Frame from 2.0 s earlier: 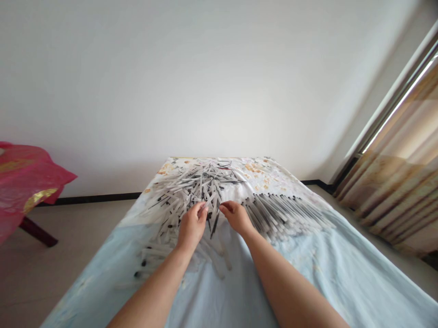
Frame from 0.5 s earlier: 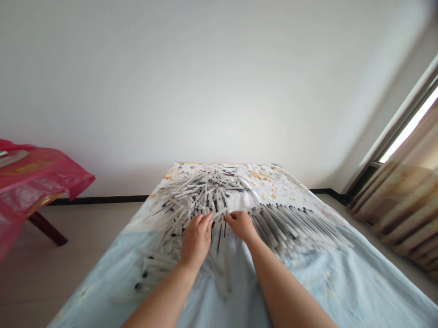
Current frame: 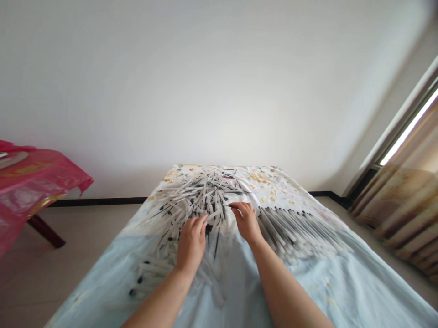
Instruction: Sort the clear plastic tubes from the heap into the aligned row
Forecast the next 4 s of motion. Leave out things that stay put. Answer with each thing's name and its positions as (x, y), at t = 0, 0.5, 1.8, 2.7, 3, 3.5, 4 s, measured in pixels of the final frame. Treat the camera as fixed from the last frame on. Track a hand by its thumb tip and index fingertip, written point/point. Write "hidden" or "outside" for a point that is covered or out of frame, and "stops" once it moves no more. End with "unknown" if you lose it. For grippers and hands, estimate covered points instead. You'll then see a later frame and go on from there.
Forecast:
clear plastic pen tube: (207, 218) (208, 218) (202, 212) (211, 217) (215, 218) (220, 219) (220, 220)
left hand: (206, 224)/(209, 216) (206, 225)/(210, 217) (202, 223)/(205, 209) (207, 226)/(212, 217) (210, 227)/(215, 218) (212, 229)/(218, 220) (211, 228)/(218, 220)
right hand: (234, 209)/(229, 206) (234, 211)/(227, 209) (223, 223)/(216, 217) (235, 217)/(232, 213) (241, 214)/(236, 209) (238, 216)/(233, 212) (237, 218)/(233, 214)

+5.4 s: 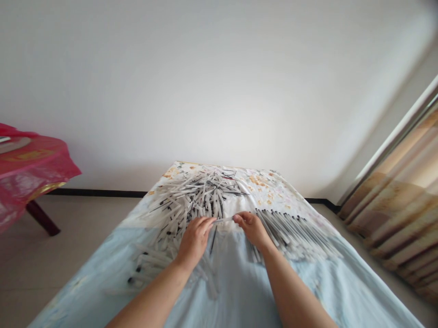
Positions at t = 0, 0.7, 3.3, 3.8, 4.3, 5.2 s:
clear plastic pen tube: hidden hidden hidden (205, 218) (201, 212) (201, 199)
left hand: (211, 227)/(218, 219) (211, 227)/(218, 220) (208, 222)/(211, 216) (204, 218)/(206, 212) (203, 212)/(202, 208) (205, 205)/(203, 203)
right hand: (236, 216)/(233, 220) (237, 216)/(235, 221) (310, 327)/outside (235, 213)/(230, 224) (220, 230)/(215, 229) (220, 230)/(216, 226)

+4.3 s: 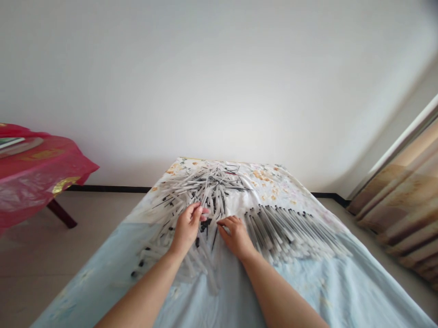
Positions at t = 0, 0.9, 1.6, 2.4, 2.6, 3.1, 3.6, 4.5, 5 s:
clear plastic pen tube: (201, 208) (201, 195) (194, 200) (199, 204) (201, 204) (195, 202) (199, 206) (206, 209) (207, 211)
left hand: (203, 208)/(202, 204) (205, 201)/(203, 199) (198, 200)/(196, 199) (206, 205)/(202, 205) (207, 205)/(202, 205) (201, 201)/(198, 202) (204, 204)/(200, 206) (209, 207)/(207, 206) (210, 210)/(208, 211)
right hand: (220, 226)/(216, 224) (221, 226)/(217, 222) (207, 238)/(204, 230) (206, 240)/(202, 238) (206, 239)/(200, 234) (217, 221)/(215, 216) (226, 214)/(226, 213) (224, 219)/(223, 215) (223, 220)/(223, 218)

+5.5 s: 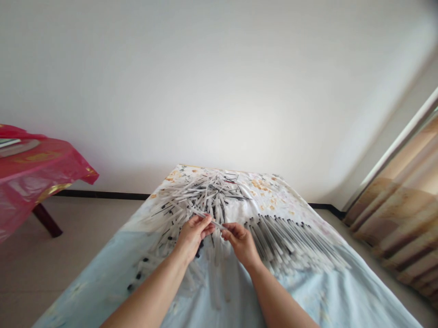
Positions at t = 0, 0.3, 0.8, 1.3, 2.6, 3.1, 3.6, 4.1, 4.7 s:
clear plastic pen tube: (207, 220) (213, 214) (230, 228) (315, 237) (313, 215) hidden hidden hidden hidden
clear plastic pen tube: hidden hidden hidden hidden hidden hidden hidden (206, 221) (198, 211)
left hand: (212, 217)/(211, 217) (217, 219)/(219, 211) (223, 229)/(229, 218) (213, 225)/(211, 221) (216, 235)/(213, 231) (212, 230)/(211, 229) (223, 243)/(216, 247) (214, 225)/(213, 226) (202, 212)/(199, 211)
right hand: (224, 231)/(223, 228) (232, 223)/(228, 216) (241, 231)/(235, 228) (308, 233)/(305, 227) (334, 212)/(330, 209) (275, 209)/(273, 209) (234, 223)/(229, 219) (236, 228)/(230, 224) (210, 242)/(205, 239)

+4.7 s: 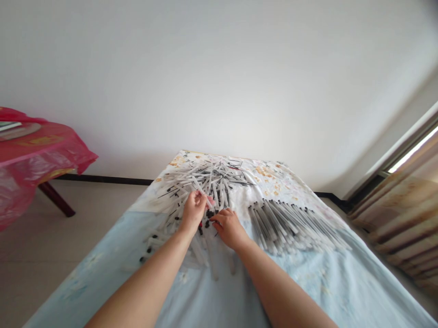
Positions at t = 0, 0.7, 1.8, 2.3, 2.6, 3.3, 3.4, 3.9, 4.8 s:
clear plastic pen tube: (203, 194) (204, 197) (209, 201) (206, 199) (216, 204) (207, 198) stops
thin black pen refill: (220, 229) (215, 233) (226, 207) (229, 199) (223, 205) hidden hidden hidden hidden
left hand: (207, 195)/(204, 194) (211, 196)/(209, 198) (219, 201)/(216, 201) (213, 200)/(211, 199) (222, 204)/(221, 203) (215, 199)/(214, 198) stops
right hand: (214, 223)/(209, 220) (217, 232)/(216, 232) (233, 210)/(226, 200) (254, 196)/(252, 187) (241, 202)/(235, 191) (228, 211)/(226, 207) (220, 219)/(221, 218) (222, 221)/(220, 217) (213, 224)/(210, 224)

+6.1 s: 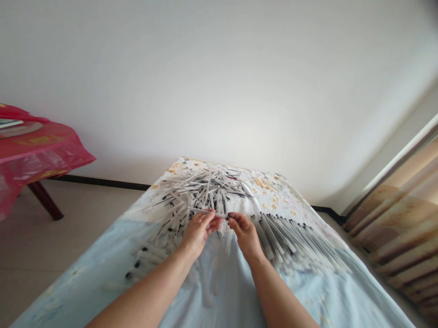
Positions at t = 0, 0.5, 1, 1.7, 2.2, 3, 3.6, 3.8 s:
right hand: (231, 220)/(229, 215) (231, 221)/(229, 218) (232, 221)/(231, 215) (233, 220)/(230, 217) (234, 219)/(230, 222) (235, 220)/(232, 222) (232, 221)/(228, 228) (234, 221)/(229, 227)

